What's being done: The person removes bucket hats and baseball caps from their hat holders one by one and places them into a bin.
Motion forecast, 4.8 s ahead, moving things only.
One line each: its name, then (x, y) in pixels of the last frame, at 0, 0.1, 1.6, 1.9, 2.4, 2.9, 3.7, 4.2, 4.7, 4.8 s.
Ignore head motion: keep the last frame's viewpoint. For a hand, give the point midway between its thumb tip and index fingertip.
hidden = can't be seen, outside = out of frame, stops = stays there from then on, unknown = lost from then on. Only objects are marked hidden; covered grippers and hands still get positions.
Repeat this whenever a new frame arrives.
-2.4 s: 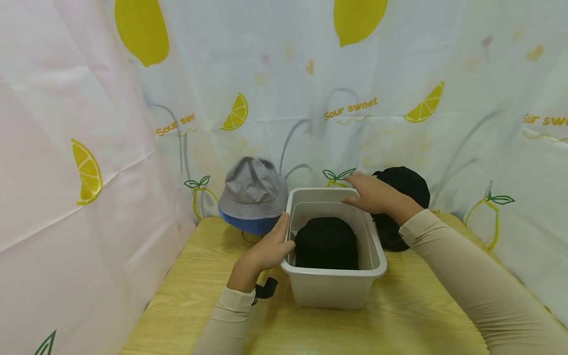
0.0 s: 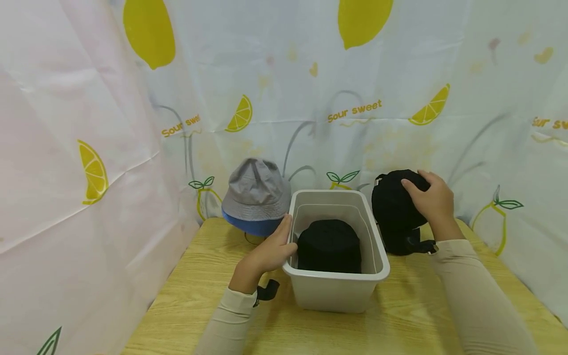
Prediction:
black baseball cap with white R: (399, 205) (399, 205) (402, 206) (403, 205) (404, 205) (405, 205) (405, 206) (407, 205) (410, 198) (411, 196)
right hand: (409, 174) (410, 174) (423, 183) (423, 190) (426, 196) (427, 201) (432, 197) (434, 192) (443, 186) (445, 185)

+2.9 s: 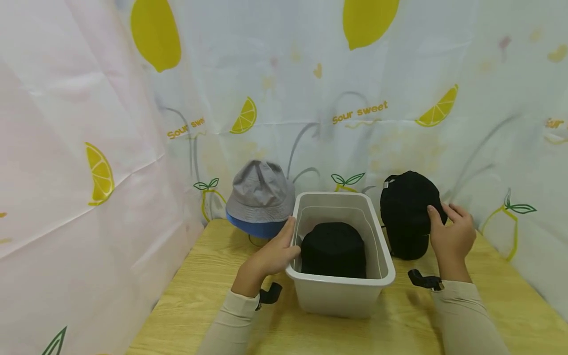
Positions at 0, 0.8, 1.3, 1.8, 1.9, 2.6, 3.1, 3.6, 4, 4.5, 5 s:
black baseball cap with white R: (409, 209) (411, 211) (414, 209) (419, 203) (420, 201) (418, 191) (399, 192) (381, 198) (374, 202) (365, 200) (354, 205)
right hand: (435, 204) (439, 200) (441, 195) (451, 189) (453, 188) (447, 166) (412, 154) (391, 157) (378, 158) (370, 157) (354, 158)

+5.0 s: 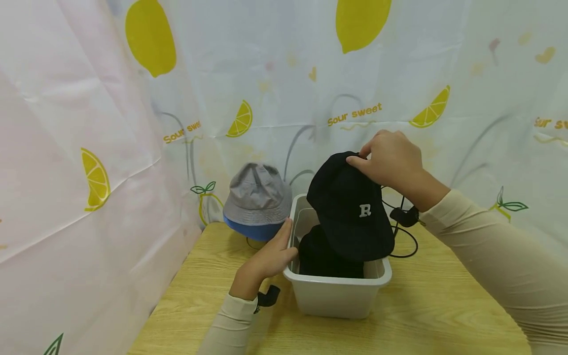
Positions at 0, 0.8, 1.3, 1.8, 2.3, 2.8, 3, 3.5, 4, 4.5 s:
black baseball cap with white R: (350, 205) (340, 207) (336, 208) (333, 208) (328, 211) (328, 221) (327, 221) (328, 230) (328, 233) (329, 244)
right hand: (349, 159) (331, 164) (325, 166) (325, 166) (328, 177) (330, 192) (326, 194) (327, 212) (323, 207) (320, 214)

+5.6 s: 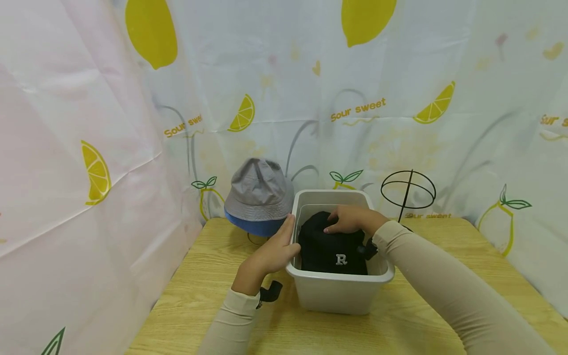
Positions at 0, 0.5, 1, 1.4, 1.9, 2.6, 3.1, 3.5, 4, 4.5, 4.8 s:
right hand: (323, 227) (322, 226) (326, 215) (339, 212) (361, 214) (358, 221) stops

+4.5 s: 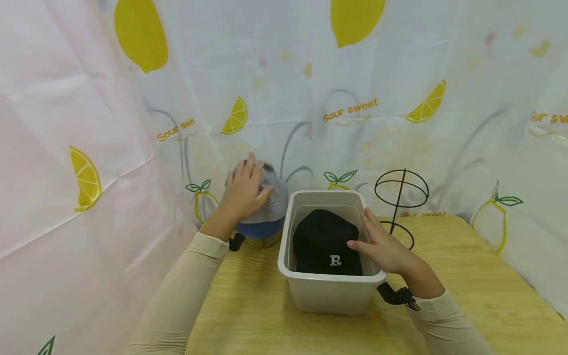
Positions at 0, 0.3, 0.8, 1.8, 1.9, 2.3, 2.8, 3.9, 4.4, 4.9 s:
gray bucket hat: (267, 197) (267, 197) (267, 197) (259, 194) (258, 193) (257, 184) (261, 174) (312, 175) (331, 186) (325, 195)
left hand: (262, 174) (249, 162) (240, 159) (243, 174) (243, 175) (239, 160) (246, 151) (286, 145) (300, 151) (296, 165)

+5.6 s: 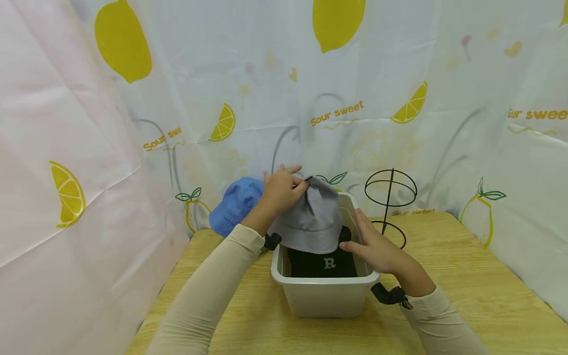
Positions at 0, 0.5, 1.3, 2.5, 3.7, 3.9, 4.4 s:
gray bucket hat: (311, 216) (323, 222) (321, 234) (323, 242) (322, 251) stops
left hand: (299, 191) (315, 195) (314, 207) (321, 220) (333, 238) stops

